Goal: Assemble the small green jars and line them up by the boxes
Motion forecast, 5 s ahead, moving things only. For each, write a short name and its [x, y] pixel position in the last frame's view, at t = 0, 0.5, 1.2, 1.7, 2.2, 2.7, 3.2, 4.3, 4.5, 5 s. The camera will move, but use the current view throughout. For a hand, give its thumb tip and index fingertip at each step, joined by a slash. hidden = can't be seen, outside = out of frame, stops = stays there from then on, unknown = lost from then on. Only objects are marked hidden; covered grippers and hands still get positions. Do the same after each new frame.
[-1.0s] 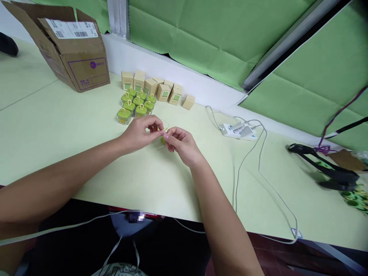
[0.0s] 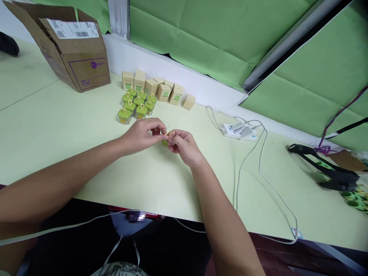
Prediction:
yellow loop handle: [167, 134] [168, 133] [167, 131] [166, 133] [167, 136] [170, 140] [171, 143] [164, 137] [162, 138] [163, 134]
left hand: [169, 137]/[163, 136] [166, 133]/[162, 136] [171, 133]/[162, 131] [171, 134]/[163, 134] [172, 136]/[164, 136] [173, 140]/[165, 139] [170, 144]/[165, 141] [164, 135]/[165, 136] [163, 135]/[162, 138] [157, 120]/[153, 119]
right hand: [169, 140]/[170, 141] [171, 135]/[175, 138] [170, 132]/[165, 129] [171, 134]/[165, 135] [172, 134]/[169, 140] [207, 120]/[206, 124] [223, 121]/[228, 111] [261, 125]/[258, 139] [272, 137]/[267, 145] [168, 136]/[170, 130]

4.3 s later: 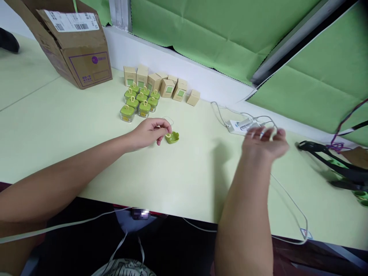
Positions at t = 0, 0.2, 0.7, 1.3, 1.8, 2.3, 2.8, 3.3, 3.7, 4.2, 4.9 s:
green jar lid: [173, 138] [173, 138] [173, 138] [172, 131] [171, 134] [170, 134] [170, 134] [170, 134] [168, 134] [169, 134] [167, 131]
yellow loop handle: [168, 135] [166, 136] [167, 132] [168, 126] [175, 132] [175, 133] [175, 134] [174, 132] [174, 133] [174, 134] hidden
left hand: [169, 133]/[169, 134] [168, 132]/[167, 135] [162, 117]/[157, 116] [169, 128]/[166, 124] [165, 133]/[169, 138] [164, 132]/[167, 137] [163, 134]/[166, 138] [164, 134]/[167, 138] [164, 134]/[167, 140] [163, 135]/[167, 142] [168, 131]/[168, 121]
right hand: [272, 122]/[268, 136] [283, 133]/[277, 142] [172, 133]/[174, 128] [172, 138]/[172, 127] [168, 141]/[167, 130] [167, 141]/[166, 130] [167, 141]/[165, 131] [168, 141]/[165, 131] [166, 141]/[165, 130] [164, 142]/[164, 130] [163, 139]/[164, 126]

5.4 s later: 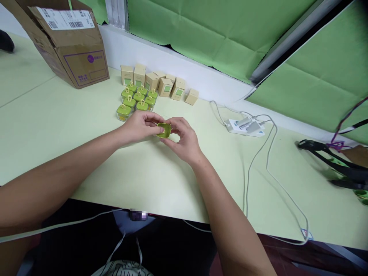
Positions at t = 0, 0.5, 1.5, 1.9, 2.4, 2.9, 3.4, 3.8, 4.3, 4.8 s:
left hand: [164, 131]/[165, 123] [165, 131]/[166, 123] [162, 130]/[167, 127] [163, 129]/[164, 130] [166, 127]/[165, 128] [165, 128]/[167, 132] [163, 132]/[162, 139] [164, 126]/[166, 133] [164, 129]/[165, 136] [162, 130]/[163, 136]

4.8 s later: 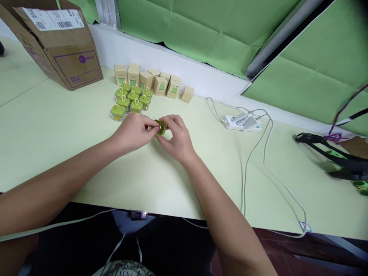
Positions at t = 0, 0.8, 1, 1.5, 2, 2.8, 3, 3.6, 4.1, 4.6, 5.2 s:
green jar lid: [161, 127] [159, 129] [159, 129] [161, 128] [161, 130] [155, 125] [157, 125] [161, 126] [168, 120] [172, 121] [167, 123]
yellow loop handle: [160, 127] [158, 129] hidden hidden hidden [165, 125] [167, 127] hidden hidden [179, 120] [174, 122]
pale pink insert: hidden hidden hidden hidden hidden hidden hidden hidden [150, 132] [150, 129] [153, 118]
left hand: [156, 129]/[157, 135] [153, 132]/[156, 139] [153, 132]/[156, 139] [156, 130]/[157, 138] [157, 128]/[159, 136] [163, 123]/[157, 122] [166, 123]/[158, 122] [165, 126]/[165, 123] [156, 119]/[161, 113] [152, 131]/[154, 128] [160, 118]/[153, 113]
right hand: [159, 134]/[156, 122] [159, 136]/[154, 125] [159, 136]/[154, 125] [160, 135]/[155, 124] [157, 135]/[155, 124] [152, 134]/[158, 115] [164, 121]/[160, 125] [163, 125]/[164, 126] [170, 118]/[170, 123] [174, 115]/[178, 122] [169, 116]/[172, 124]

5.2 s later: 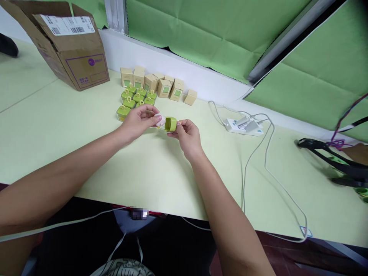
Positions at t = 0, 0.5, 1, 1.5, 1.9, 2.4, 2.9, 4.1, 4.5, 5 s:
green jar lid: [171, 124] [172, 123] [172, 122] [171, 123] [174, 121] [173, 120] [172, 120] [168, 124] [186, 119] [180, 120]
pale pink insert: [159, 120] [163, 121] [164, 121] [164, 122] [166, 121] [166, 123] [166, 122] [161, 124] [180, 117] [175, 119]
left hand: [165, 119]/[158, 114] [169, 126]/[163, 115] [171, 127]/[165, 115] [170, 128]/[168, 117] [173, 127]/[167, 116] [171, 128]/[169, 118] [170, 127]/[168, 115] [167, 133]/[169, 117] [165, 127]/[166, 114] [166, 135]/[165, 116]
right hand: [173, 118]/[176, 126] [175, 118]/[176, 125] [177, 117]/[177, 124] [176, 116]/[176, 122] [171, 118]/[170, 114] [170, 120]/[170, 111] [169, 120]/[169, 113] [171, 121]/[171, 126] [186, 115]/[187, 121] [179, 116]/[181, 122]

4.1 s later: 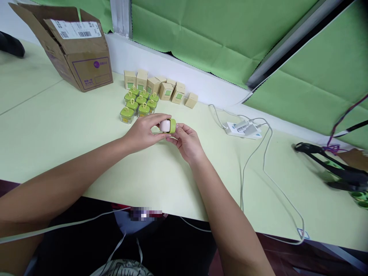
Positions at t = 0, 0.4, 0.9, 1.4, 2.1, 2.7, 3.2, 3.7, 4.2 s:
green jar lid: [171, 126] [188, 122] [182, 122] [178, 125] [166, 132] [165, 134] [168, 134] [171, 133] [151, 128]
yellow loop handle: hidden hidden hidden hidden [175, 131] [173, 133] [172, 132] [163, 129] [154, 125]
pale pink insert: [165, 126] [182, 120] [177, 121] [172, 126] hidden hidden hidden hidden hidden
clear jar base with yellow sticker: hidden [164, 125] [165, 128] [163, 131] [162, 134] [161, 136] [162, 137] [164, 138] [149, 134]
left hand: [170, 135]/[172, 119] [168, 129]/[169, 116] [168, 137]/[168, 118] [167, 139]/[168, 123] [165, 139]/[169, 128] [168, 140]/[168, 135] [169, 140]/[169, 129] [173, 140]/[167, 142] [172, 172]/[161, 174]
right hand: [175, 123]/[173, 128] [188, 118]/[189, 124] [181, 118]/[182, 125] [181, 120]/[182, 126] [168, 127]/[170, 131] [166, 132]/[167, 133] [192, 119]/[189, 123] [168, 133]/[173, 131] [153, 126]/[153, 128]

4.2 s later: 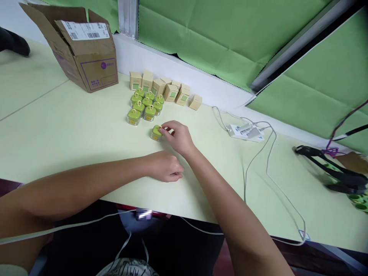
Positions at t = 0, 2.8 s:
green jar lid: [158, 130] [146, 118]
yellow loop handle: [160, 127] [147, 114]
clear jar base with yellow sticker: [156, 136] [145, 124]
left hand: [178, 174]/[168, 176] [173, 143]/[172, 144]
right hand: [160, 128]/[159, 130] [218, 119]/[212, 130]

